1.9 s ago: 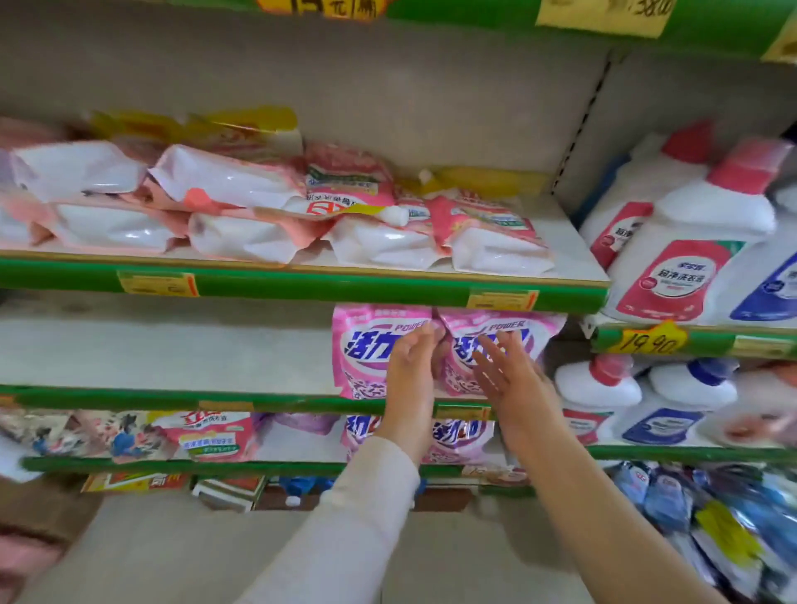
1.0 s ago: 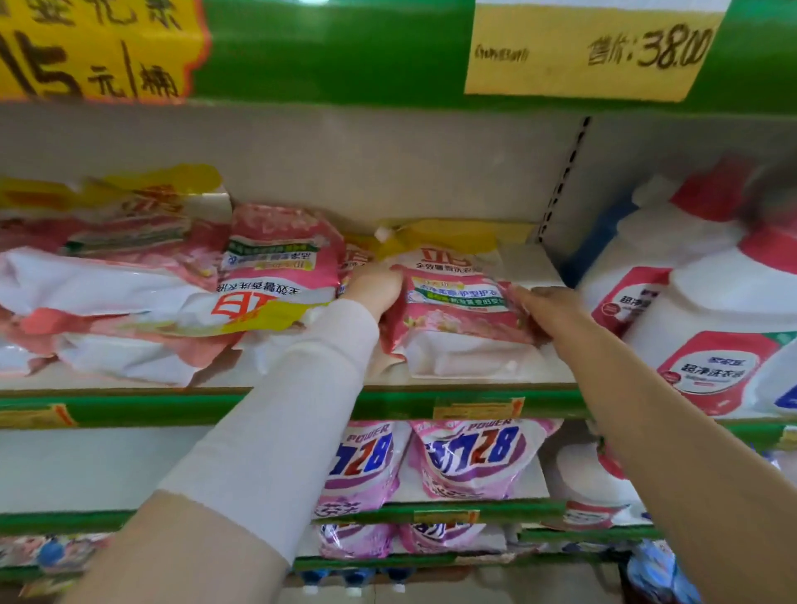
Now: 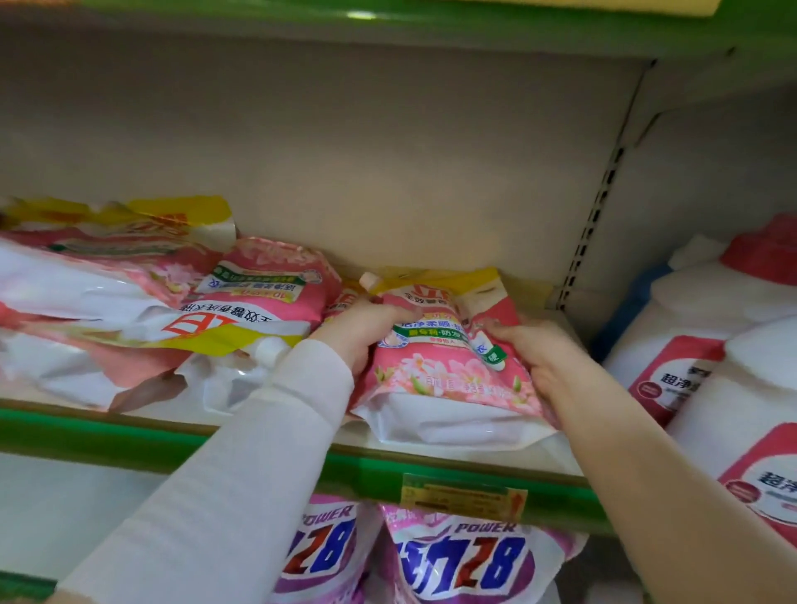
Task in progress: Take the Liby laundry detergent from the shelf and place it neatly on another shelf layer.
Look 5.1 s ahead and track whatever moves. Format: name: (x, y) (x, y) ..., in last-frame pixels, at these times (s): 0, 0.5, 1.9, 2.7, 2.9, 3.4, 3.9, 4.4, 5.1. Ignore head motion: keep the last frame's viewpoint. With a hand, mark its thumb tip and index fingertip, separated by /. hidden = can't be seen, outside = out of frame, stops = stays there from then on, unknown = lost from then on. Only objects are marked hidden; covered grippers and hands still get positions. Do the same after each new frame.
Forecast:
pink Liby detergent pouch: (438, 351) (461, 296) hidden hidden hidden hidden hidden hidden hidden
left hand: (428, 318)/(414, 314) (422, 278)/(407, 280) unknown
right hand: (475, 327)/(485, 330) (511, 263)/(512, 260) unknown

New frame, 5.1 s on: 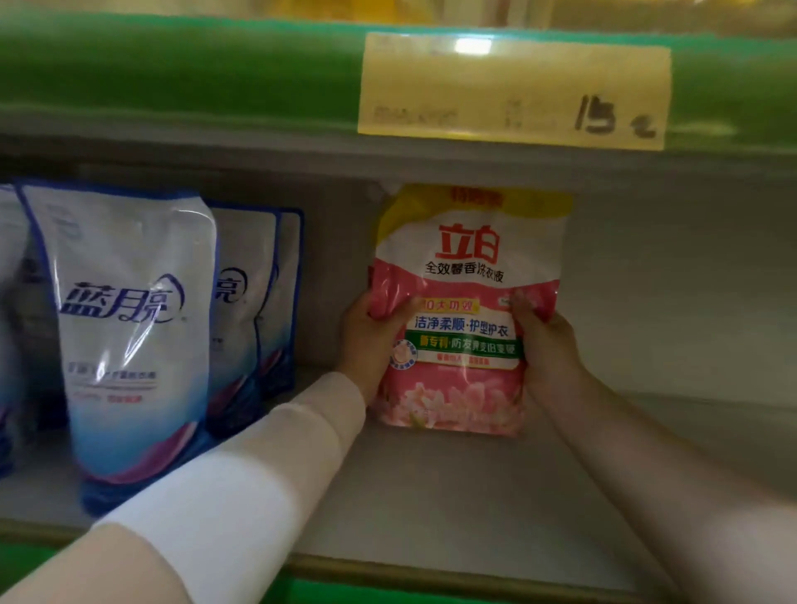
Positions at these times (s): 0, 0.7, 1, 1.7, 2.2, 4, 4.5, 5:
pink Liby detergent pouch: (463, 306) (455, 306) (455, 307) (455, 306) (439, 297) hidden hidden hidden
left hand: (421, 298)/(414, 290) (423, 372)/(407, 319) (419, 384)/(405, 329) (415, 401)/(363, 334) (361, 397)/(345, 369) unknown
right hand: (504, 294)/(497, 301) (475, 377)/(483, 354) (475, 390)/(478, 357) (469, 406)/(491, 356) (549, 417)/(634, 423) unknown

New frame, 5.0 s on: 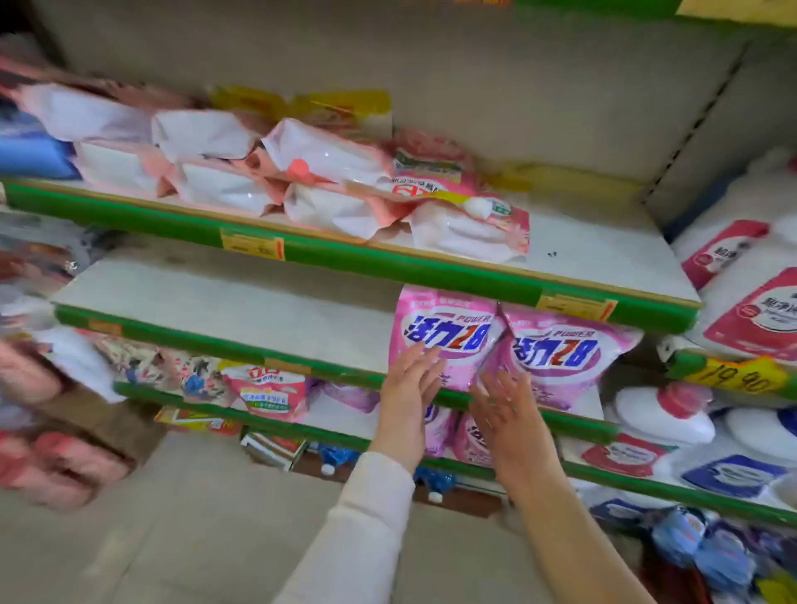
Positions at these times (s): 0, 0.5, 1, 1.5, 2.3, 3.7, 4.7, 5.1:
pink Liby detergent pouch: (467, 228) (467, 228) (467, 228) (487, 222) (488, 228) (547, 236) (570, 246) (569, 245)
pink Liby detergent pouch: (427, 174) (427, 174) (427, 174) (427, 174) (438, 161) (460, 194) (460, 193) (460, 201)
left hand: (427, 360)/(429, 342) (442, 195)/(440, 183) (409, 210)/(415, 204) (436, 195)/(419, 192) (462, 186)/(438, 168) (530, 200)/(500, 213) (554, 203)/(517, 224) (553, 218)/(547, 222)
right hand: (522, 395)/(497, 384) (566, 207)/(545, 220) (537, 193)/(537, 211) (513, 198)/(509, 229) (499, 210)/(514, 228) (589, 227)/(594, 240) (620, 218)/(621, 237) (612, 227)/(614, 223)

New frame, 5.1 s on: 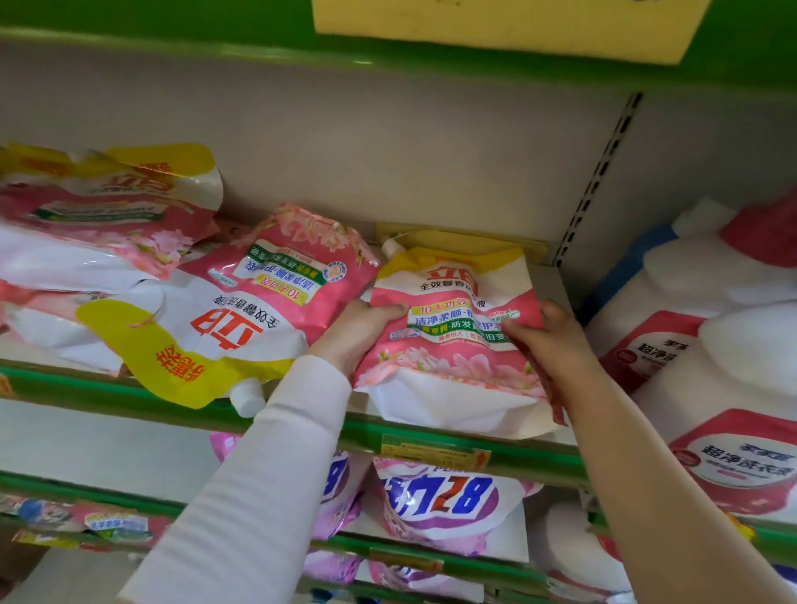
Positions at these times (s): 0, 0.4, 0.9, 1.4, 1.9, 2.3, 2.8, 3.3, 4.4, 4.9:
pink Liby detergent pouch: (458, 330) (475, 330) (470, 315) (462, 299) (214, 381) outside outside hidden hidden hidden
left hand: (410, 313)/(409, 314) (426, 289)/(424, 283) (417, 280)/(406, 240) (377, 264)/(387, 236) (61, 368)/(69, 325) outside unknown
right hand: (495, 319)/(503, 309) (523, 297)/(537, 290) (524, 280)/(501, 296) (544, 254)/(521, 265) (316, 305)/(284, 301) outside outside unknown

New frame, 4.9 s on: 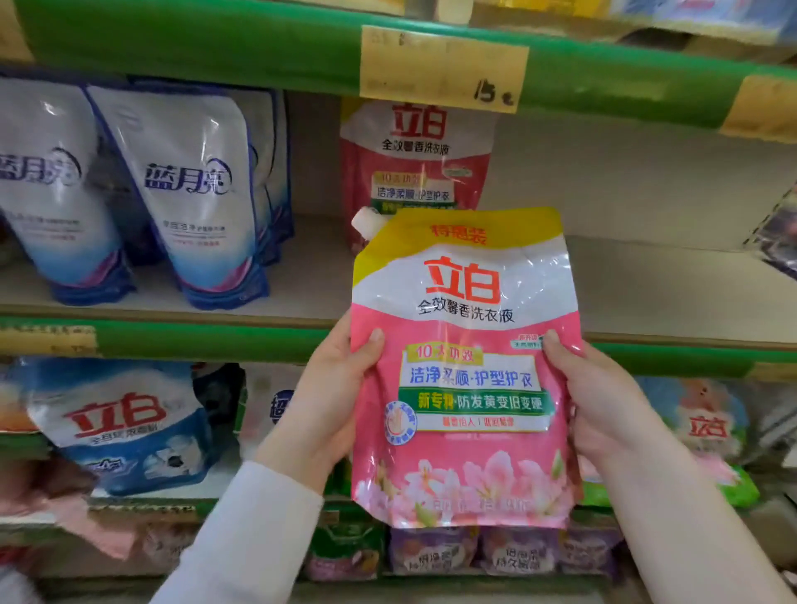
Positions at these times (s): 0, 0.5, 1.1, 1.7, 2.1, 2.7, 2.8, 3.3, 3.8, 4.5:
pink Liby detergent pouch: (463, 361) (432, 211) (416, 198) (413, 202) (424, 200) (426, 199) (426, 199) (428, 195) (422, 182) (421, 194)
left hand: (389, 329)/(401, 299) (370, 183)/(372, 159) (376, 194)/(381, 177) (408, 246)/(383, 212) (391, 237)/(387, 210) (363, 140)/(368, 134) (359, 137)/(369, 136) (363, 146)/(369, 141) (357, 157)/(359, 178) (358, 190)/(365, 194)
right hand: (533, 331)/(514, 332) (493, 183)/(486, 184) (478, 180)/(463, 190) (466, 202)/(445, 207) (473, 223)/(469, 219) (497, 165)/(484, 181) (496, 157)/(483, 178) (497, 169)/(482, 187) (469, 190)/(461, 197) (471, 202)/(460, 209)

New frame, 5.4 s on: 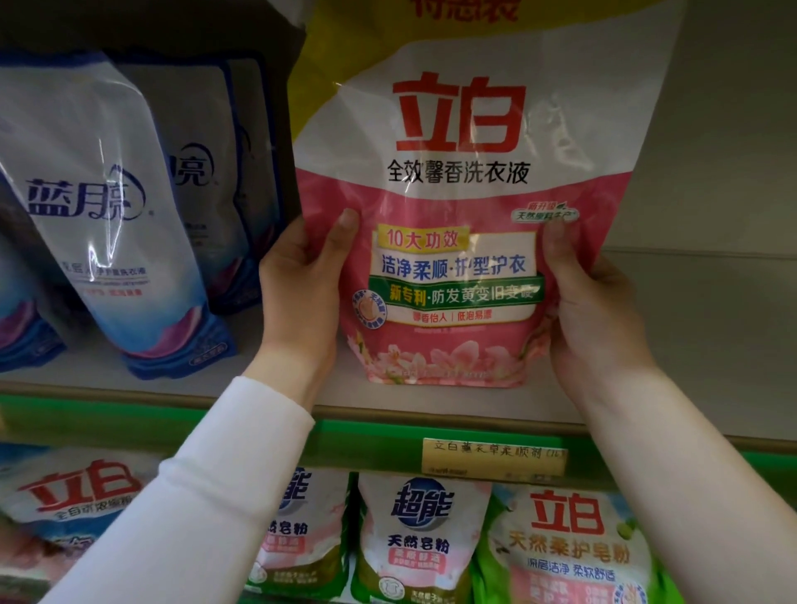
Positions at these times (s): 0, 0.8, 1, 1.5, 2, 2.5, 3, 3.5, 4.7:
left hand: (349, 214)/(360, 215) (341, 202)/(311, 203) (311, 221)/(278, 219) (348, 494)/(305, 389) outside unknown
right hand: (544, 225)/(520, 235) (562, 236)/(578, 218) (639, 254)/(725, 269) outside outside unknown

